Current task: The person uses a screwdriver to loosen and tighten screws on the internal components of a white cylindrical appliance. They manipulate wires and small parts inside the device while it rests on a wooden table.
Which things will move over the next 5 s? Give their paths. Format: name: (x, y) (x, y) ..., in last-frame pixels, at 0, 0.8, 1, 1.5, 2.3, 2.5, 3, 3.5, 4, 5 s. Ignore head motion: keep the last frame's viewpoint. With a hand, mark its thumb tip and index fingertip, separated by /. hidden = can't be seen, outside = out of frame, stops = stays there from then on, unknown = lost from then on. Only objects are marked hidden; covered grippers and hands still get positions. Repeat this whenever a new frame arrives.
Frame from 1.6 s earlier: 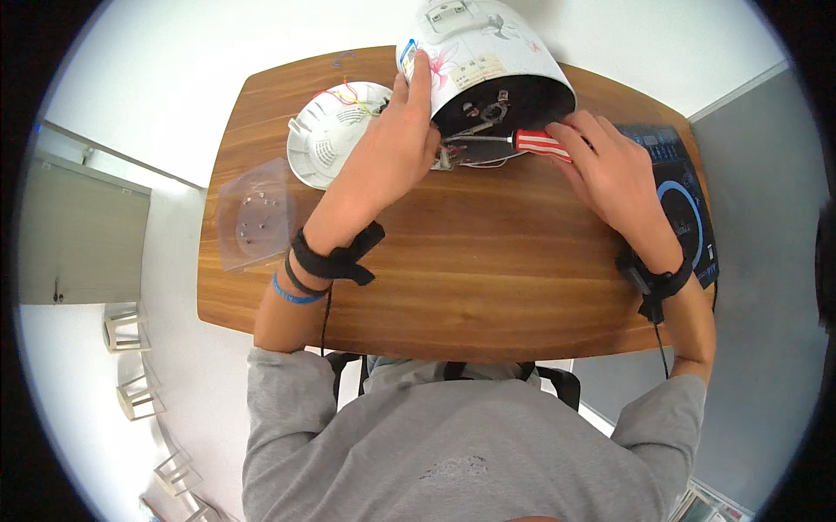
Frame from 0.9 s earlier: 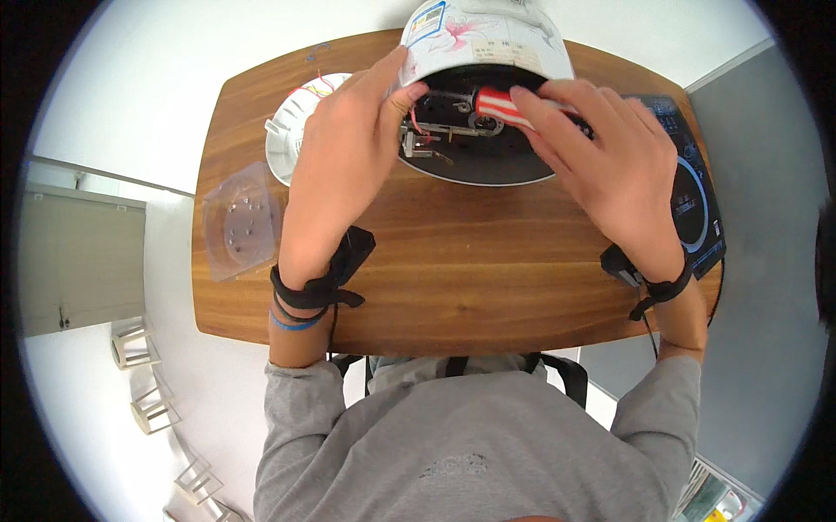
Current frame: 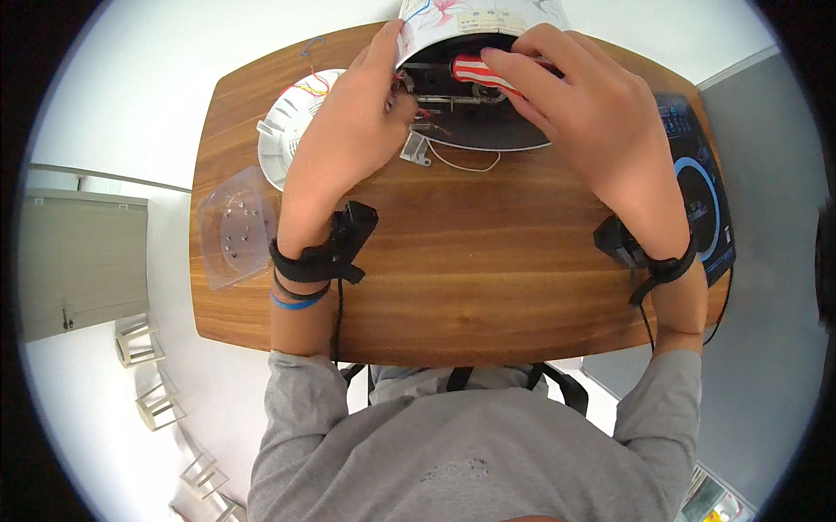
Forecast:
stars-and-stripes screwdriver: (475, 70) (472, 79) (471, 78) (461, 86) (460, 87) (457, 88) (465, 90) (467, 95) stops
left hand: (403, 97)/(399, 31) (396, 87)/(393, 32) (393, 89)/(394, 37) (381, 92)/(388, 45) (379, 94)/(384, 41) (381, 95)/(384, 43) (382, 95)/(386, 38) (390, 92)/(397, 29) (383, 98)/(383, 47) (384, 96)/(403, 30)
right hand: (522, 88)/(491, 58) (523, 97)/(490, 65) (522, 97)/(488, 66) (514, 95)/(482, 70) (510, 94)/(481, 74) (510, 100)/(480, 78) (522, 103)/(489, 80) (522, 114)/(488, 86) (498, 118)/(486, 98) (514, 118)/(494, 89)

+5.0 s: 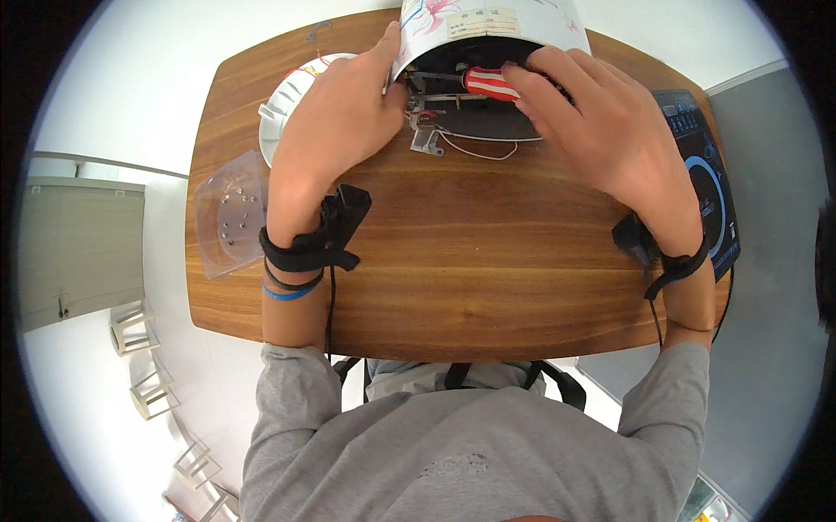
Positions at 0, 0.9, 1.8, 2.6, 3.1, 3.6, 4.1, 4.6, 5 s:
white floral rice cooker body: (490, 51) (470, 46) (464, 55) (468, 54) (470, 54) (467, 55) (468, 64) stops
stars-and-stripes screwdriver: (486, 84) (460, 80) (455, 91) (458, 90) (462, 95) (459, 101) (457, 94) (459, 100) (469, 110)
left hand: (394, 81)/(418, 14) (370, 77)/(393, 19) (365, 90)/(388, 24) (365, 94)/(387, 29) (370, 92)/(376, 44) (364, 89)/(387, 38) (366, 91)/(383, 48) (368, 93)/(382, 47) (375, 88)/(396, 37)
right hand: (530, 109)/(512, 77) (525, 104)/(487, 61) (514, 135)/(472, 109) (516, 135)/(464, 104) (524, 136)/(462, 106) (498, 135)/(468, 119) (518, 121)/(459, 90) (497, 118)/(459, 94) (504, 143)/(467, 116)

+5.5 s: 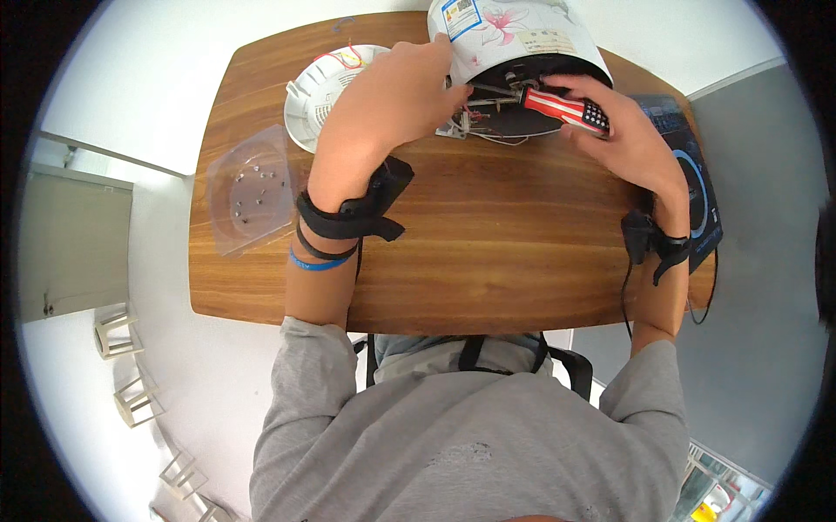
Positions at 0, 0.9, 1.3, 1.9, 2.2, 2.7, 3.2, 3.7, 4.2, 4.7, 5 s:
white floral rice cooker body: (517, 59) (551, 66) (538, 58) (543, 66) (536, 66) (539, 64) (542, 62) (543, 65) (537, 61) (515, 53) (514, 50)
stars-and-stripes screwdriver: (543, 103) (571, 75) (562, 83) (556, 85) (548, 82) (545, 83) (545, 89) (544, 100) (568, 98) (524, 85) (520, 81)
left hand: (459, 85)/(444, 56) (506, 58)/(480, 42) (500, 57)/(478, 36) (494, 62)/(473, 32) (486, 61)/(466, 31) (488, 60)/(477, 32) (484, 61)/(473, 31) (483, 62)/(471, 36) (478, 58)/(468, 31) (431, 45)/(445, 11) (439, 52)/(440, 21)
right hand: (565, 126)/(548, 85) (622, 74)/(616, 62) (624, 74)/(612, 64) (614, 75)/(610, 68) (608, 72)/(600, 66) (591, 76)/(583, 63) (573, 99)/(559, 78) (566, 120)/(545, 86) (578, 114)/(569, 86) (550, 105)/(533, 81) (546, 105)/(533, 79)

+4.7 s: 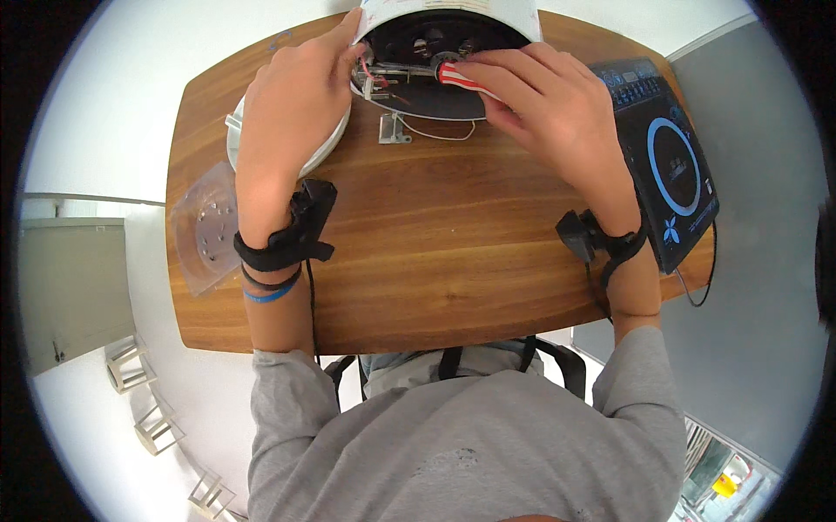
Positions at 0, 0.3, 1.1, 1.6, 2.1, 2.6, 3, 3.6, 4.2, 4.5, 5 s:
left hand: (350, 52)/(360, 11) (357, 57)/(357, 23) (348, 78)/(360, 23) (359, 87)/(355, 41) (354, 85)/(355, 39) (352, 86)/(355, 39) (356, 84)/(358, 38) (354, 83)/(357, 38) (362, 77)/(371, 30) (358, 80)/(369, 36) (359, 82)/(370, 29)
right hand: (492, 91)/(462, 68) (487, 91)/(461, 66) (500, 96)/(461, 67) (495, 102)/(465, 73) (496, 104)/(467, 73) (491, 101)/(460, 75) (497, 104)/(461, 75) (494, 106)/(460, 78) (482, 102)/(459, 73) (482, 104)/(454, 74) (474, 109)/(476, 85)

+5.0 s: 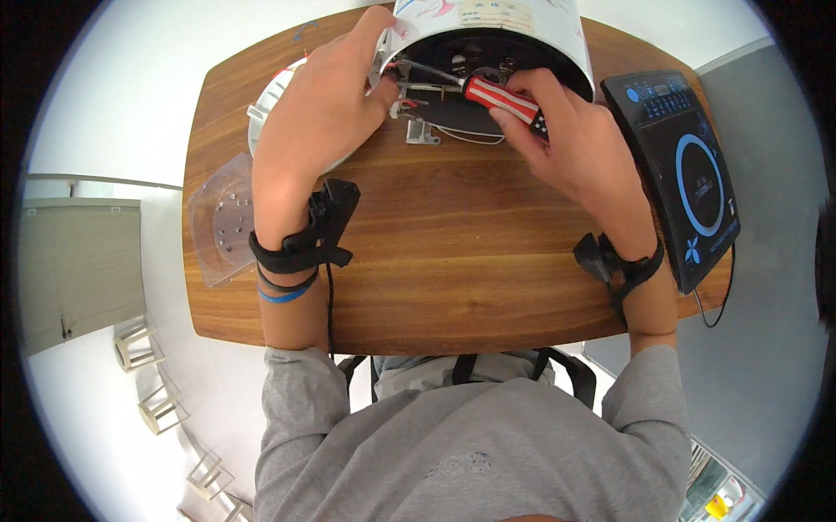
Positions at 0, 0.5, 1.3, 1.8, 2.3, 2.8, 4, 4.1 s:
white floral rice cooker body: (487, 50) (478, 47) (477, 64) (492, 67) (486, 69) (482, 57) (472, 50) (474, 50)
stars-and-stripes screwdriver: (485, 93) (468, 84) (450, 103) (461, 97) (455, 101) (457, 108) (491, 159) (492, 161)
left hand: (390, 79)/(403, 25) (386, 75)/(398, 33) (390, 69)/(407, 5) (381, 92)/(393, 33) (392, 86)/(393, 39) (401, 101)/(374, 66) (381, 95)/(361, 69) (381, 94)/(360, 69)
right hand: (508, 115)/(511, 90) (506, 125)/(493, 105) (468, 156)/(454, 138) (483, 139)/(468, 121) (473, 144)/(463, 121) (477, 144)/(459, 115) (523, 200)/(523, 190) (527, 198)/(527, 190)

